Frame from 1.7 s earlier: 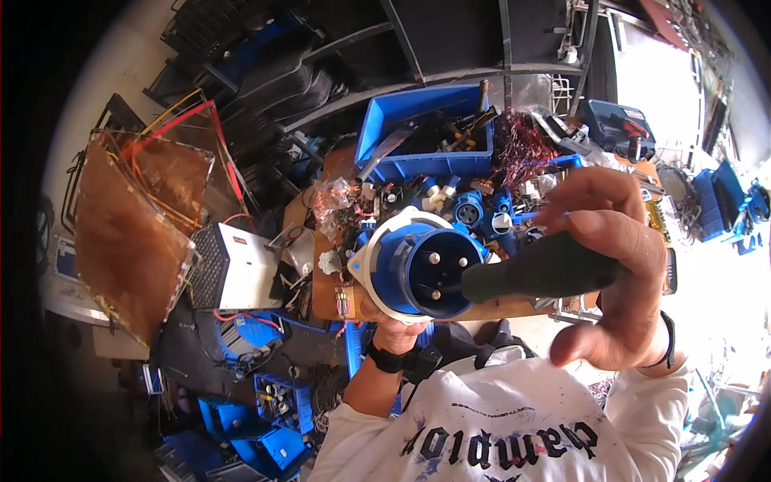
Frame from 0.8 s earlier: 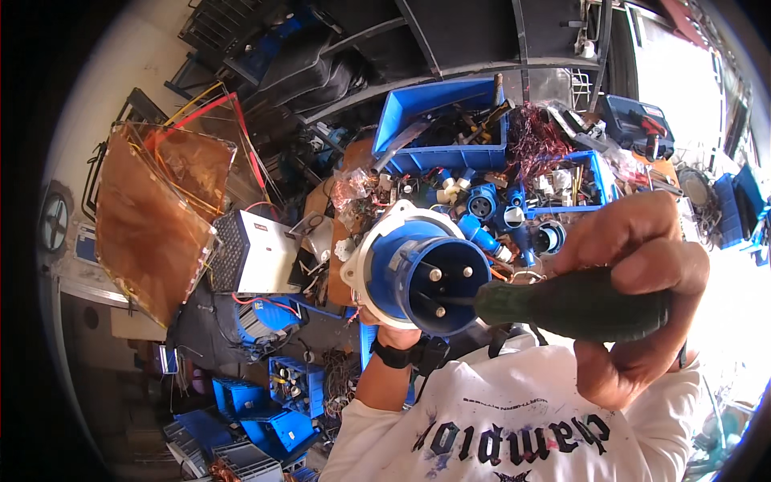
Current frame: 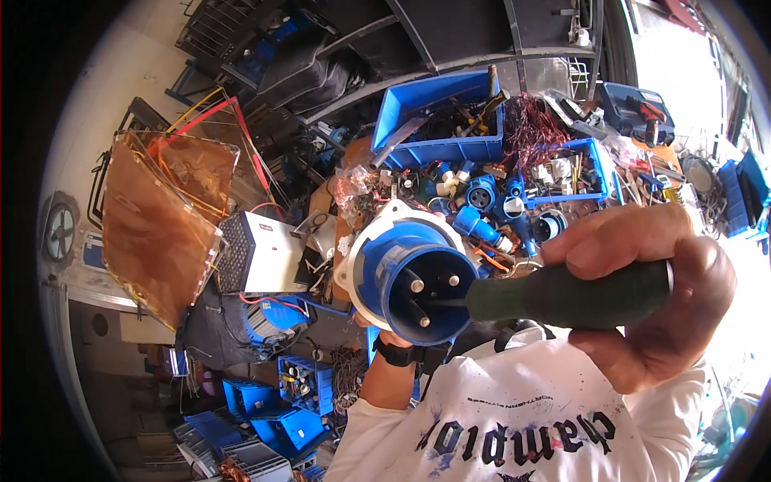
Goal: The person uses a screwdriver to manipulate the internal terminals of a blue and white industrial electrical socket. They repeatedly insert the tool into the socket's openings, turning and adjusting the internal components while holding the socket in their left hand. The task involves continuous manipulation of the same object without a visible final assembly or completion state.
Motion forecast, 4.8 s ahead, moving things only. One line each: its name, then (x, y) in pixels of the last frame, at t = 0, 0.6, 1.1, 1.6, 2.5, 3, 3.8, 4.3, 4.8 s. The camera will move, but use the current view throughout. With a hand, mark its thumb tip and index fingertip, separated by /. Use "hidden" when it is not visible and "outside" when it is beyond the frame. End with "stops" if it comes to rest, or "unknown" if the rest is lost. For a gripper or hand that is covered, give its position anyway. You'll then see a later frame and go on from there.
blue and white three-pin industrial socket: hidden hidden hidden hidden (431, 247) (443, 239) (418, 229) (435, 236) (428, 268)
dark green handled screwdriver: (554, 298) (560, 279) (566, 304) (540, 301) (537, 283) (561, 225) (574, 195) (556, 260) (527, 336)
right hand: (554, 392)/(619, 309) (564, 338)/(625, 289) (567, 351)/(666, 348) (541, 336)/(612, 341) (545, 350)/(624, 267) (583, 236)/(621, 187) (560, 200)/(582, 143) (565, 298)/(594, 252) (544, 371)/(580, 375)

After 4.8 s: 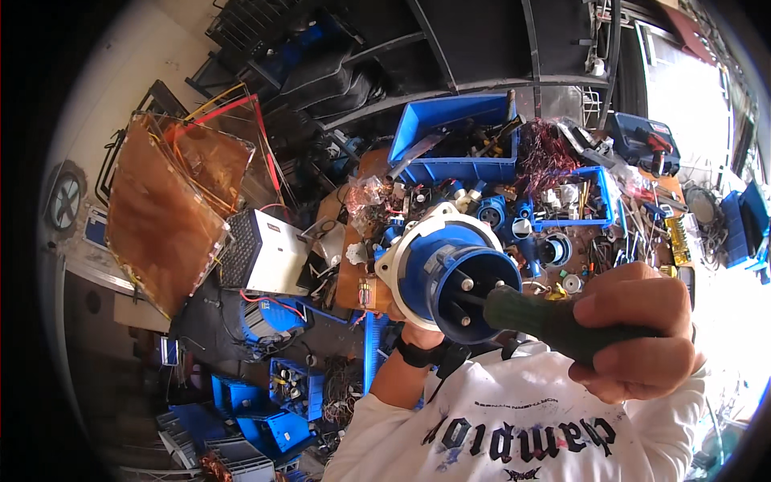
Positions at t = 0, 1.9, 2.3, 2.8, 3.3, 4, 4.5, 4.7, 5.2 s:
blue and white three-pin industrial socket: (446, 275) hidden hidden hidden hidden (451, 264) (457, 270) (458, 265) (437, 267)
dark green handled screwdriver: (552, 322) (555, 276) (558, 263) (544, 296) (539, 279) (527, 278) (544, 259) (525, 291) (536, 267)
right hand: (563, 358)/(599, 349) (576, 335)/(601, 262) (570, 323)/(599, 236) (574, 326)/(570, 316) (572, 298)/(572, 262) (565, 301)/(561, 258) (560, 275)/(583, 222) (564, 324)/(560, 300) (545, 297)/(571, 242)

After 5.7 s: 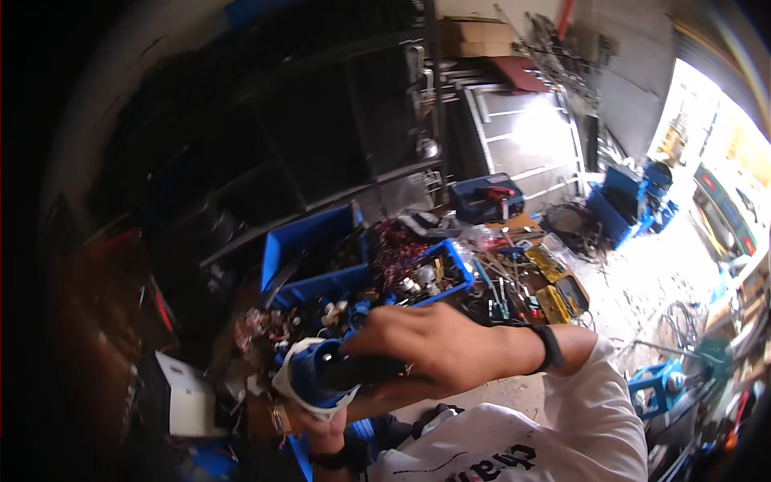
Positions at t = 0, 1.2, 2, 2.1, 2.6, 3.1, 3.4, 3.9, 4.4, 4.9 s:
blue and white three-pin industrial socket: (317, 375) hidden hidden hidden hidden hidden hidden (274, 400) (299, 396) (321, 382)
dark green handled screwdriver: (355, 371) (224, 390) (205, 389) (198, 390) (178, 381) (176, 378) (184, 382) (232, 386) (260, 379) (304, 348)
right hand: (382, 398)/(365, 352) (252, 413)/(215, 392) (226, 410)/(197, 395) (216, 411)/(188, 382) (196, 413)/(164, 360) (191, 405)/(158, 355) (197, 404)/(170, 362) (238, 404)/(227, 367) (273, 396)/(247, 359) (315, 372)/(304, 327)

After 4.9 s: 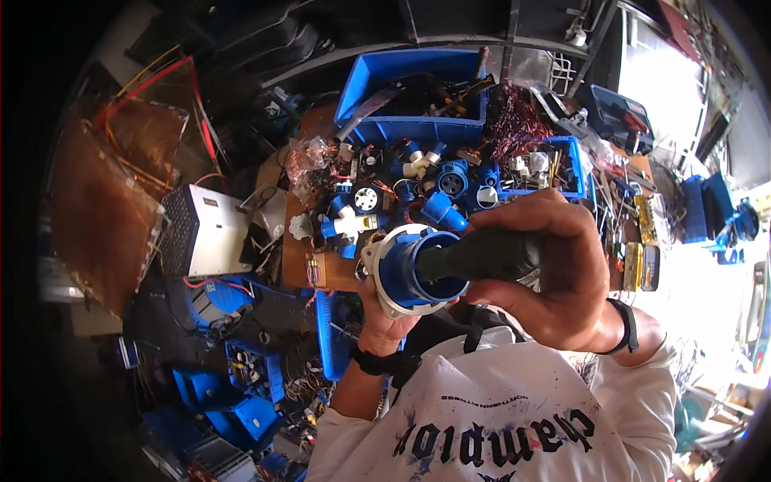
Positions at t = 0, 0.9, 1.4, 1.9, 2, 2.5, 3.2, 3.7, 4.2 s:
blue and white three-pin industrial socket: (416, 269) (447, 251) (454, 256) (461, 271) (457, 272) (442, 266) (446, 270) stops
dark green handled screwdriver: (470, 257) (556, 286) (603, 283) (596, 312) (595, 303) (602, 275) (656, 314) (670, 314) (660, 296)
left hand: (357, 266)/(411, 233) (379, 259)/(433, 212) (388, 281)/(445, 220) (390, 300)/(445, 232) (383, 291)/(443, 229) (357, 294)/(430, 225) (380, 289)/(430, 227) (388, 296)/(441, 229) (387, 300)/(442, 229)
right hand: (470, 300)/(492, 221) (590, 339)/(600, 266) (592, 327)/(658, 231) (612, 350)/(647, 264) (615, 313)/(648, 248) (610, 287)/(645, 172) (620, 369)/(695, 211) (639, 358)/(702, 251) (657, 311)/(682, 229)

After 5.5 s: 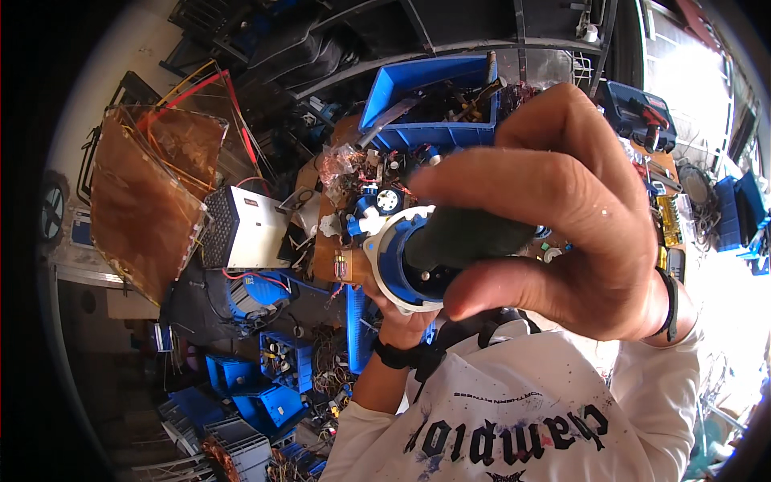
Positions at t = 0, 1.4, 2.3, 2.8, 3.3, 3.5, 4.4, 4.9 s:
blue and white three-pin industrial socket: (417, 259) (417, 263) (387, 249) (354, 260) (329, 235) (336, 243) (390, 290) (389, 285)
dark green handled screwdriver: (455, 239) (438, 227) (391, 185) (325, 210) (284, 190) (308, 206) (405, 238) (435, 233)
left hand: (351, 278)/(411, 222) (343, 287)/(404, 231) (324, 282)/(379, 216) (299, 285)/(343, 231) (285, 250)/(322, 214) (295, 251)/(330, 222) (362, 287)/(387, 287) unknown
right hand: (475, 321)/(434, 156) (495, 250)/(422, 147) (387, 265)/(353, 149) (311, 234)/(291, 162) (274, 198)/(269, 155) (301, 206)/(315, 176) (413, 236)/(415, 223) (439, 236)/(441, 223)

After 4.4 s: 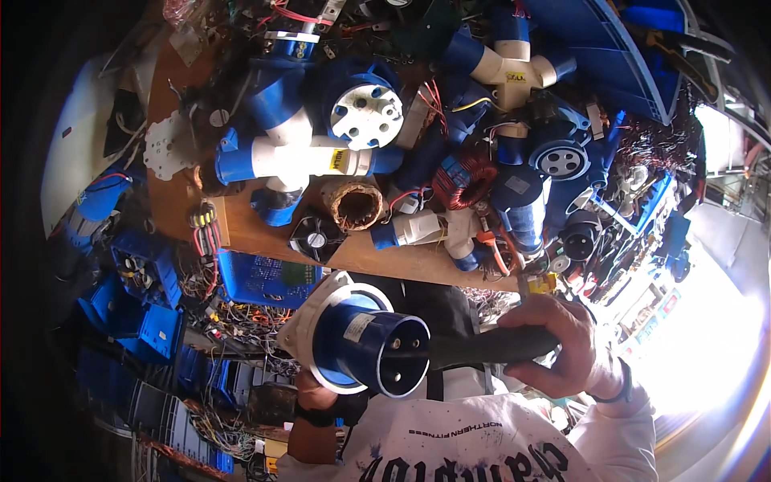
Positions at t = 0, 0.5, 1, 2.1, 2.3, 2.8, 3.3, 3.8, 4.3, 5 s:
blue and white three-pin industrial socket: (352, 340) (352, 333) (352, 325) (529, 279) (540, 278) (539, 290) (529, 306) (524, 314) stops
dark green handled screwdriver: (470, 349) (510, 305) (501, 176) (568, 173) (590, 175) (639, 173) (657, 210) (668, 231) (668, 243) (665, 257)
blue industrial connector with flip lid: (519, 205) (519, 205) hidden (544, 210) (555, 209) (573, 216) (579, 237) (578, 253) (576, 258) (574, 264)
right hand: (503, 369)/(508, 321) (523, 327)/(530, 288) (500, 208)/(525, 177) (551, 201)/(572, 178) (568, 196)/(583, 174) (604, 187)/(613, 177) (615, 218)/(627, 202) (620, 238)/(632, 224) (619, 247)/(631, 226) (614, 259)/(627, 233)

